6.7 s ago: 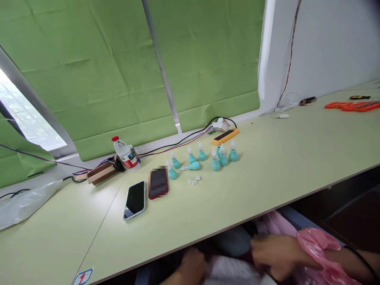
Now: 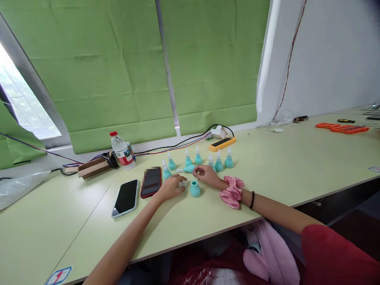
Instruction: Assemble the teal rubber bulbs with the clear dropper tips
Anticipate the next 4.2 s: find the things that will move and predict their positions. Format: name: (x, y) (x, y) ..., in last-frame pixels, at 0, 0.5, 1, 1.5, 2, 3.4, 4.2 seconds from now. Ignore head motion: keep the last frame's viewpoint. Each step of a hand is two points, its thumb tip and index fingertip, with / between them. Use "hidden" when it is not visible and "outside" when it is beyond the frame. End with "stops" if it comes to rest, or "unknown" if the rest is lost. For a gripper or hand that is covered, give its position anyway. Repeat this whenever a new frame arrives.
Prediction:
teal rubber bulb: (195, 189) (195, 189) (195, 189) (193, 187) (185, 185) hidden (184, 185)
clear dropper tip: (182, 184) (182, 173) (189, 175) (194, 169) (191, 179) (193, 186) (187, 180)
left hand: (183, 186)/(187, 179) (184, 176)/(183, 170) (191, 179)/(187, 174) (196, 184)/(197, 182) (192, 185)/(190, 184) (190, 189)/(188, 189) (191, 183)/(189, 181)
right hand: (193, 174)/(193, 175) (194, 175)/(192, 167) (191, 180)/(186, 174) (194, 172)/(192, 169) (192, 179)/(191, 180) (194, 188)/(195, 190) (193, 178)/(194, 178)

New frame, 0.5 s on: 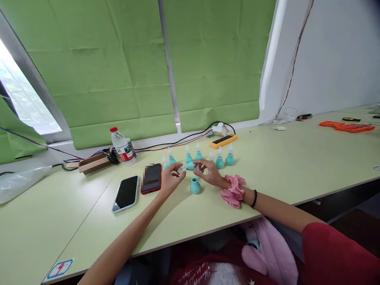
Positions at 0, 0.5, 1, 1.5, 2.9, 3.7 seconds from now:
teal rubber bulb: (195, 186) (195, 186) (193, 183) (185, 182) hidden (184, 182)
clear dropper tip: (182, 170) (189, 171) (194, 166) (191, 176) (193, 183) (187, 177)
left hand: (184, 173)/(183, 166) (191, 176)/(187, 171) (196, 181)/(197, 179) (192, 181)/(190, 181) (190, 186)/(188, 186) (191, 180)/(189, 178)
right hand: (194, 172)/(193, 164) (191, 177)/(187, 171) (194, 169)/(192, 165) (192, 176)/(191, 177) (194, 185)/(195, 187) (194, 175)/(194, 175)

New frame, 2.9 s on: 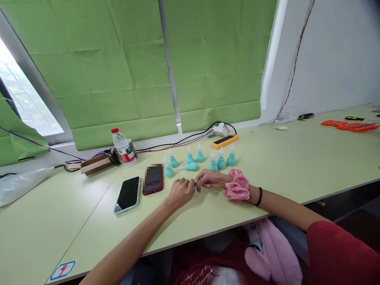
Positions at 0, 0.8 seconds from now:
clear dropper tip: (195, 184) (189, 178)
left hand: (192, 186)/(190, 187) (193, 181)/(191, 178)
right hand: (196, 186)/(197, 188) (195, 176)/(196, 176)

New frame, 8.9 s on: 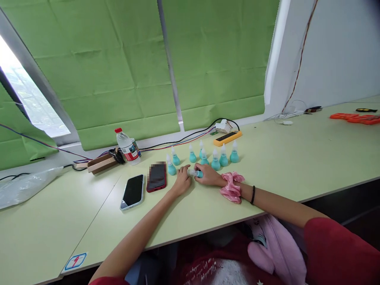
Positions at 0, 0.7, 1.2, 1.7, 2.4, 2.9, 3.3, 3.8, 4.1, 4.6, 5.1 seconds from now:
teal rubber bulb: (199, 173) (198, 177) (200, 176) (201, 176) (200, 175) (199, 176) (200, 173) (201, 173) (199, 176) (197, 182) (198, 178)
clear dropper tip: (192, 172) (193, 178) (194, 180) (193, 176) stops
left hand: (188, 177)/(192, 167) (193, 173)/(194, 178) (196, 176)/(194, 179) (195, 178)/(196, 176) (192, 175)/(194, 177) (189, 174)/(190, 177) (186, 169)/(188, 170) (183, 172)/(185, 174) (190, 170)/(188, 174) (192, 172)/(187, 186) unknown
right hand: (197, 177)/(195, 173) (196, 179)/(196, 177) (198, 182)/(196, 176) (199, 182)/(198, 177) (197, 179)/(195, 176) (196, 179)/(195, 178) (195, 177)/(196, 177) (197, 177)/(196, 174) (193, 179)/(192, 176) (189, 186)/(190, 186) (191, 182)/(192, 179)

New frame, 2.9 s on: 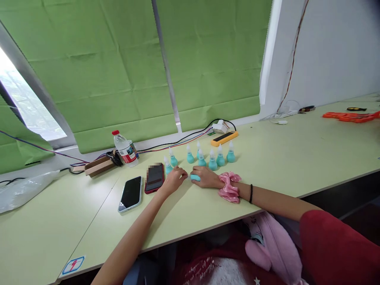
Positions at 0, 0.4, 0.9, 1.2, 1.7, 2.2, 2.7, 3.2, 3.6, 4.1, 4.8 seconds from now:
teal rubber bulb: (195, 177) (196, 174) (197, 174) (195, 177) (194, 182) (194, 179) (196, 165) (186, 164) stops
teal rubber bulb: (169, 169) (169, 169) (169, 169) (169, 169) (169, 169) (169, 169) (169, 169) (169, 169) (169, 169) (170, 170) (185, 171)
clear dropper tip: (166, 162) (166, 162) (166, 162) (166, 162) (166, 162) (166, 162) (166, 162) (166, 162) (166, 162) (167, 161) (177, 164)
left hand: (187, 175)/(188, 178) (184, 171)/(185, 171) (181, 173)/(183, 175) (187, 171)/(186, 175) (189, 173)/(184, 187) unknown
right hand: (193, 180)/(192, 179) (192, 178)/(193, 178) (195, 178)/(193, 175) (190, 180)/(189, 177) (187, 187)/(188, 187) (188, 183)/(189, 180) (193, 167)/(190, 164) (184, 167)/(182, 160) (187, 167)/(184, 158) (185, 170)/(182, 163) (183, 173)/(178, 164)

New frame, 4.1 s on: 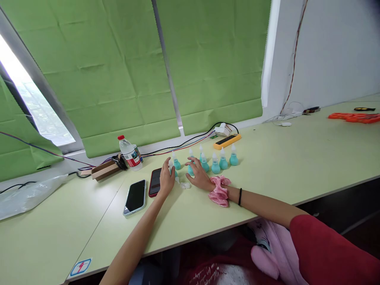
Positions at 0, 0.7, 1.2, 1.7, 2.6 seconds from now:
teal rubber bulb: (174, 173) (189, 174) (195, 174) stops
clear dropper tip: (170, 165) (180, 168) (188, 170) (187, 174) (189, 171)
left hand: (173, 167)/(170, 158) (178, 167)/(180, 166) (182, 174)/(182, 171) (185, 177)/(190, 170) (188, 173)/(189, 173)
right hand: (189, 173)/(185, 166) (186, 176)/(182, 167) (191, 176)/(189, 170) (193, 178)/(189, 173) (193, 175)/(192, 171)

